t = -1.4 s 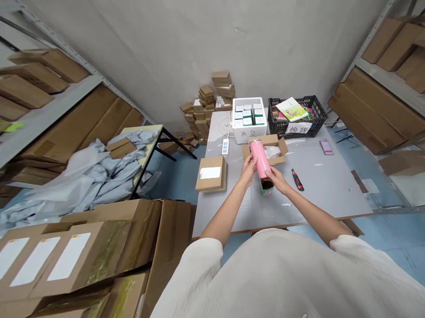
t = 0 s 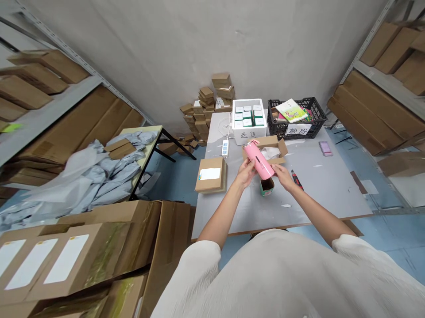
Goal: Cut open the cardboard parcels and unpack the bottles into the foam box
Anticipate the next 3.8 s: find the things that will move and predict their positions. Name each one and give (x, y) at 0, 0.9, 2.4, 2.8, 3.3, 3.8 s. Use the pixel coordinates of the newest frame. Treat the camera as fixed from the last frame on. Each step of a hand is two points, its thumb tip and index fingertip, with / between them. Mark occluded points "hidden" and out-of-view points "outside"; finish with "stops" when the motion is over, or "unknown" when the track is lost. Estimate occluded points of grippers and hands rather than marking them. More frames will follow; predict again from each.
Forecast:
pink bottle: (258, 161) (265, 161) (269, 175) (267, 183) stops
left hand: (255, 158)/(256, 157) (270, 169)/(262, 159) (256, 187)/(258, 180) (258, 186)/(259, 180) (258, 187)/(259, 181) (259, 184)/(257, 179)
right hand: (272, 164)/(266, 166) (266, 169)/(271, 150) (272, 176)/(272, 165) (268, 188)/(264, 177) (270, 190)/(267, 179) (274, 180)/(272, 174)

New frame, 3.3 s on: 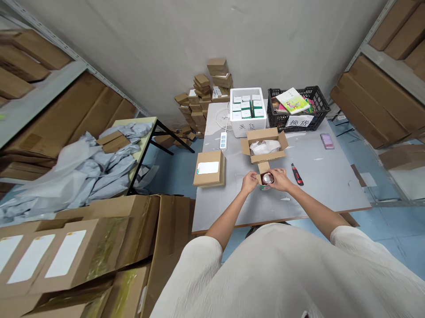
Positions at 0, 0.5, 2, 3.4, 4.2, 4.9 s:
green and white product box: (265, 181) (265, 181) (266, 181) (266, 181) (270, 176) (253, 140)
left hand: (257, 182)/(257, 175) (258, 178)/(256, 173) (264, 186)/(263, 176) (263, 184)/(263, 177) (268, 180)/(269, 170) (243, 125)/(241, 122)
right hand: (269, 184)/(266, 174) (273, 174)/(271, 168) (271, 180)/(268, 173) (270, 182)/(268, 177) (275, 179)/(274, 173) (259, 153)/(265, 149)

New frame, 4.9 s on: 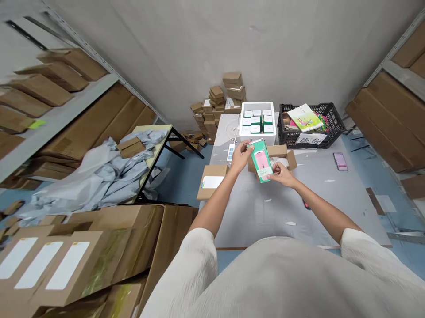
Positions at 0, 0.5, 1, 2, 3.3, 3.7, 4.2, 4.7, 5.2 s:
green and white product box: (262, 161) (245, 132) (245, 121) stops
open cardboard box with white padding: (276, 159) (276, 159) (276, 159) (272, 164) (289, 166) (321, 171) (386, 188) outside (393, 235)
left hand: (253, 146)/(250, 141) (246, 140)/(242, 135) (244, 128)/(242, 124) (250, 150)/(250, 142) (272, 169)/(274, 170) (305, 170)/(306, 172) (387, 182)/(381, 185) outside (412, 203)/(407, 194)
right hand: (268, 175)/(274, 170) (246, 143)/(254, 143) unknown

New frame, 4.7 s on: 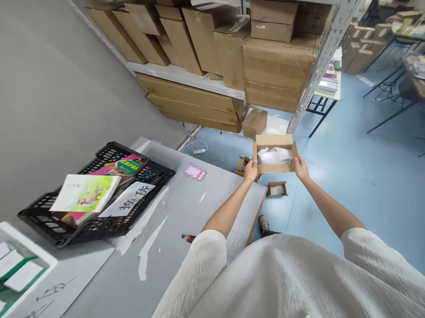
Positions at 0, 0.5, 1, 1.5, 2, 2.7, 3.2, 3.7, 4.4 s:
open cardboard box with white padding: (275, 154) (272, 175) (272, 175) (272, 175) hidden hidden hidden hidden hidden
left hand: (255, 160)/(258, 159) (247, 163)/(242, 157) (218, 187)/(214, 181) (166, 261)/(162, 251) (131, 317)/(124, 308) outside outside outside outside
right hand: (295, 158)/(292, 156) (276, 161)/(276, 156) (242, 178)/(240, 175) (195, 234)/(194, 228) (161, 270)/(159, 266) outside outside outside outside

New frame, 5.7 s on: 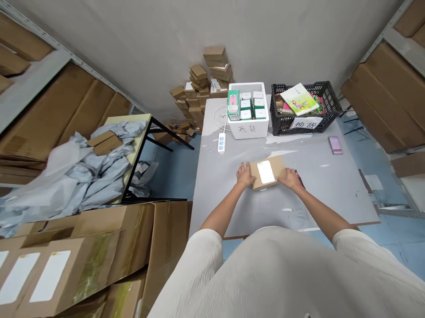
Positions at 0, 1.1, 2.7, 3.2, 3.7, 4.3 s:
taped cardboard parcel with white label: (267, 172) (261, 172) (260, 172) (263, 181) (263, 181) (262, 168)
left hand: (256, 178)/(248, 163) (246, 172)/(238, 164) (247, 178)/(238, 166) (248, 186)/(244, 176) unknown
right hand: (277, 177)/(284, 171) (276, 165)/(280, 158) (278, 171)/(278, 166) (278, 176)/(279, 175) (275, 172)/(279, 164) (279, 169)/(279, 164)

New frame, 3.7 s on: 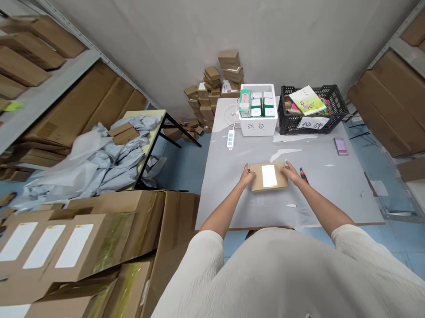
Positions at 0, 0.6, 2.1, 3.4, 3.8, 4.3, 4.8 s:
taped cardboard parcel with white label: (268, 176) (268, 163) (246, 163) (271, 165) (263, 166) (266, 169) (271, 168)
right hand: (281, 167)/(285, 160) (285, 164)/(285, 160) (254, 163)/(258, 152) (286, 160)/(282, 155) (277, 167)/(280, 161) (282, 167)/(281, 161) (302, 176)/(301, 173)

